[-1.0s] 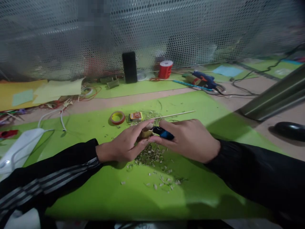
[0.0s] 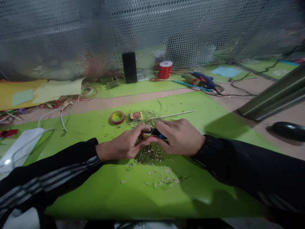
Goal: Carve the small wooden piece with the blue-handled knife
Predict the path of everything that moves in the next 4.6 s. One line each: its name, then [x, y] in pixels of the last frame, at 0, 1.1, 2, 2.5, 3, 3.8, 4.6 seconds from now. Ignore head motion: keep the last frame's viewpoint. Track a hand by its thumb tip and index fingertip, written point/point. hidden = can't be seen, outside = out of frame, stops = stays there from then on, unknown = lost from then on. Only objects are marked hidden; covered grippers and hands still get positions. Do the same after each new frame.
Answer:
small hollow wooden piece: [146, 135] [143, 137] [137, 134] [137, 131] [135, 130] [139, 132] [139, 130]
blue-handled knife: [160, 134] [162, 139] [167, 139] [165, 135] [159, 133] [158, 136] [157, 133]
left hand: [150, 144]/[151, 134] [148, 147]/[153, 133] [143, 140]/[150, 128] [141, 138]/[142, 127] [142, 136]/[143, 126] [151, 140]/[144, 128] [150, 135]/[143, 126]
right hand: [148, 138]/[156, 132] [148, 144]/[155, 137] [154, 138]/[159, 140] [151, 141]/[152, 135] [151, 136]/[151, 127] [152, 138]/[154, 133] [151, 135]/[153, 129]

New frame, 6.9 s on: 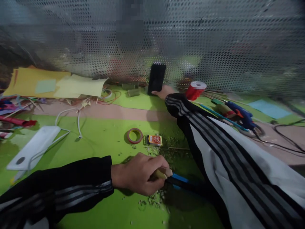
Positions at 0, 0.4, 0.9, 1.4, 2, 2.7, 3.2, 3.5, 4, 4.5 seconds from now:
small hollow wooden piece: [162, 174] [162, 173] [161, 174] [162, 174] [163, 173] [163, 173] [162, 173] [162, 171] [157, 165] [158, 166]
blue-handled knife: [183, 183] [183, 183] [183, 183] [183, 183] [183, 183] [183, 183] [183, 183] [183, 183] [179, 171] [182, 168]
left hand: [162, 179]/[164, 174] [162, 179]/[164, 173] [164, 179]/[164, 174] [162, 181]/[164, 174] [161, 181]/[165, 171] [160, 180]/[164, 172] [161, 180]/[164, 172] [162, 176]/[164, 172] [165, 168]/[161, 165] [173, 182]/[163, 166]

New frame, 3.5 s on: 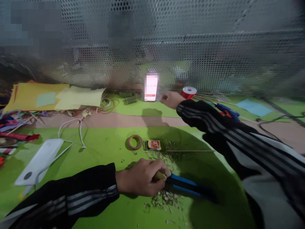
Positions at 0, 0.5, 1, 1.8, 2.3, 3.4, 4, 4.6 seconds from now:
small hollow wooden piece: [162, 174] [157, 170] [158, 170] [160, 172] [160, 170] [167, 187] [167, 194] [168, 197]
blue-handled knife: [186, 185] [178, 172] [180, 170] [179, 175] [187, 177] [182, 182] [179, 188] [185, 197]
left hand: [163, 179]/[164, 175] [164, 171]/[161, 169] [172, 183]/[163, 170] [175, 186]/[166, 169] [171, 182]/[168, 169] [173, 200]/[172, 187] [171, 200]/[174, 193] [176, 214]/[177, 196]
right hand: [157, 101]/[158, 100] [171, 184]/[168, 169] [175, 180]/[171, 164] [178, 186]/[169, 163] [183, 188]/[176, 167] [191, 190]/[179, 180] [190, 196]/[181, 190] [191, 201]/[181, 198]

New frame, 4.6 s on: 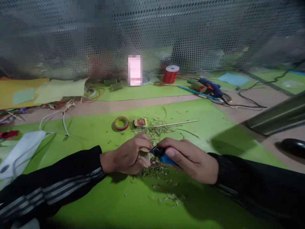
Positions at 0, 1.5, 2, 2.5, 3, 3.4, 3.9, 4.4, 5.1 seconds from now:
left hand: [151, 166]/[153, 152] [163, 176]/[146, 152] [163, 178]/[146, 152] [161, 173]/[145, 153] [164, 170]/[143, 149] [165, 171]/[144, 150] [160, 167]/[146, 155] [161, 163]/[145, 151] [161, 166]/[144, 153]
right hand: [165, 151]/[159, 156] [159, 167]/[165, 161] [159, 167]/[164, 162] [156, 166]/[161, 160] [158, 161]/[163, 155] [158, 162]/[166, 158] [156, 162]/[162, 157] [156, 159]/[163, 156] [157, 162]/[162, 158]

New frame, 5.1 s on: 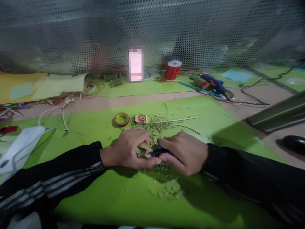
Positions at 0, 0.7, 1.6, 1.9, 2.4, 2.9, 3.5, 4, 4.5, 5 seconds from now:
blue-handled knife: [162, 151] [162, 148] [161, 149] [160, 147] [162, 144] stops
left hand: [161, 162]/[144, 149] [161, 157]/[143, 147] [159, 157]/[144, 149] [158, 154]/[144, 149] [162, 153]/[145, 146] [160, 157]/[146, 148] [161, 155]/[146, 147] [160, 154]/[145, 149] [155, 151]/[145, 147] [160, 152]/[146, 147]
right hand: [157, 157]/[162, 154] [155, 152]/[163, 151] [155, 155]/[161, 151] [153, 151]/[159, 147] [157, 148]/[163, 147] [157, 152]/[162, 147] [158, 150]/[164, 152] [157, 151]/[164, 149] [157, 150]/[161, 145] [158, 149]/[165, 150]

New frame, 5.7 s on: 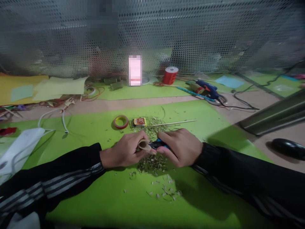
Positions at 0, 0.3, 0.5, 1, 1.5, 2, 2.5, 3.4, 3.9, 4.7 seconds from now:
blue-handled knife: [160, 144] [160, 146] [160, 146] [159, 145] [161, 146] [159, 146] [160, 146] [162, 145] [161, 149] [157, 151]
left hand: [155, 151]/[145, 148] [157, 154]/[145, 148] [157, 154]/[144, 150] [153, 151]/[145, 149] [158, 153]/[145, 149] [153, 152]/[145, 149] [155, 151]/[145, 148] [148, 149]/[148, 146] [147, 153]/[147, 148] [147, 159]/[145, 146]
right hand: [156, 149]/[159, 145] [156, 150]/[163, 153] [155, 151]/[162, 152] [155, 151]/[158, 145] [156, 150]/[162, 151] [154, 152]/[159, 149] [155, 150]/[161, 148] [162, 150]/[154, 142] [161, 150]/[158, 147] [157, 157]/[156, 154]

